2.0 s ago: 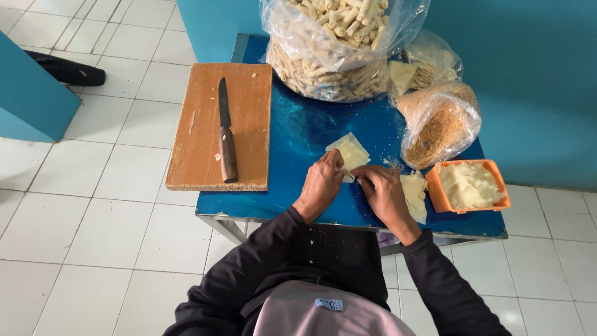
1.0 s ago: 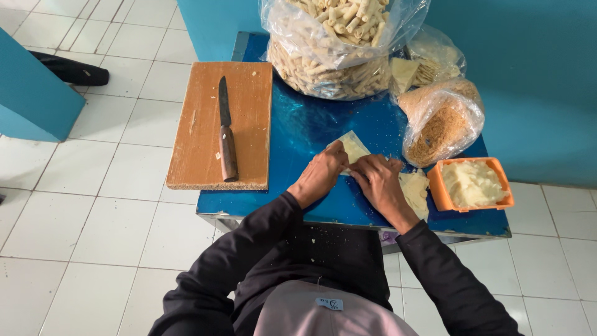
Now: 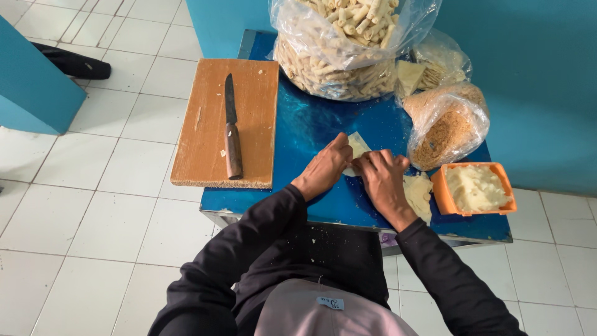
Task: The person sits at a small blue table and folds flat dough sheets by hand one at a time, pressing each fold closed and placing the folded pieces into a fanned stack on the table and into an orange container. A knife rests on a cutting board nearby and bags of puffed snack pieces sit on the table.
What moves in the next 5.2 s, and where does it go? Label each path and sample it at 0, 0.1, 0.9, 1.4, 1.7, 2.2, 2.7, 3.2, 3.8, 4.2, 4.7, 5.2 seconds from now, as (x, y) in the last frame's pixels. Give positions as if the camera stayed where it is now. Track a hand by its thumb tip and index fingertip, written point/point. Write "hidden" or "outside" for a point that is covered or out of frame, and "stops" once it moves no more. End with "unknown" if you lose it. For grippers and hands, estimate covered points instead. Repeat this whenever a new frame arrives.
thin pale dough sheet: (355, 156) (357, 155) (356, 145) (381, 107) hidden hidden hidden hidden hidden hidden hidden hidden
left hand: (349, 161)/(346, 159) (349, 161)/(346, 159) (345, 180)/(350, 165) (337, 183)/(349, 163) (334, 181)/(347, 162) (341, 169)/(329, 156) (336, 164)/(331, 154) (337, 162)/(334, 157) (331, 162)/(337, 152) (333, 162)/(337, 148) (336, 165)/(339, 145) (339, 168)/(341, 141)
right hand: (353, 167)/(355, 163) (358, 169)/(356, 162) (358, 151)/(355, 128) (394, 109)/(384, 99) (449, 14)/(442, 15) (427, 139)/(429, 141) (429, 140)/(431, 143) (360, 160)/(352, 160) (444, 135)/(445, 146) (394, 140)/(392, 150) (355, 164)/(360, 160) (371, 169)/(379, 167)

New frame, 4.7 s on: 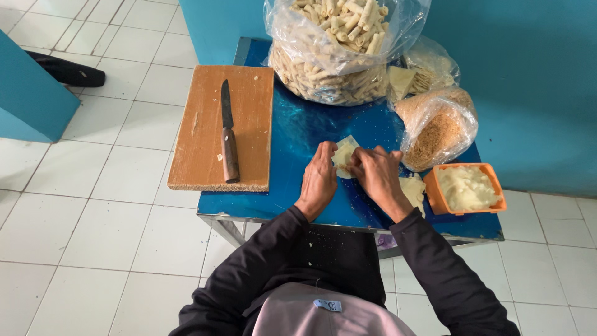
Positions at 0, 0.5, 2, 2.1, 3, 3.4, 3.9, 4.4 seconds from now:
thin pale dough sheet: (345, 160) (350, 161) (349, 159) (350, 157) (352, 153) (351, 152) (352, 152) (348, 146)
left hand: (331, 169)/(334, 149) (334, 171)/(336, 145) (345, 180)/(349, 155) (344, 176)/(346, 161) (345, 166)/(340, 161) (345, 157)/(340, 156) (346, 160)/(342, 158) (329, 178)/(341, 163)
right hand: (350, 168)/(355, 164) (365, 172)/(374, 170) (359, 171)/(359, 170) (358, 166)/(360, 164) (349, 168)/(352, 164) (351, 162)/(353, 160) (355, 164)/(351, 158) (374, 158)/(350, 130)

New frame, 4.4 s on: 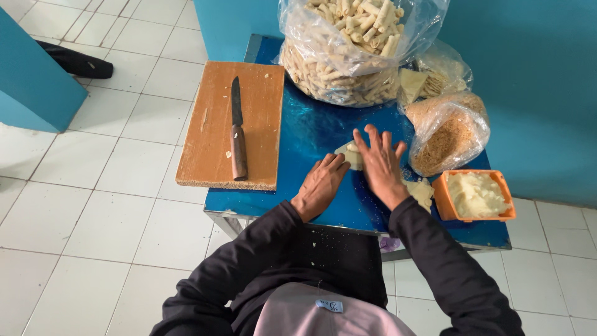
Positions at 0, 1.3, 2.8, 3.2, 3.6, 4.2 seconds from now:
left hand: (335, 179)/(347, 165) (339, 165)/(342, 158) (333, 160)/(337, 150) (342, 155)/(344, 149) (351, 156)/(352, 144) (354, 174)/(354, 156)
right hand: (380, 160)/(357, 132) (445, 117)/(434, 121) (371, 157)/(370, 152) (371, 163)/(379, 162) (365, 162)/(366, 153) (366, 170)/(367, 166)

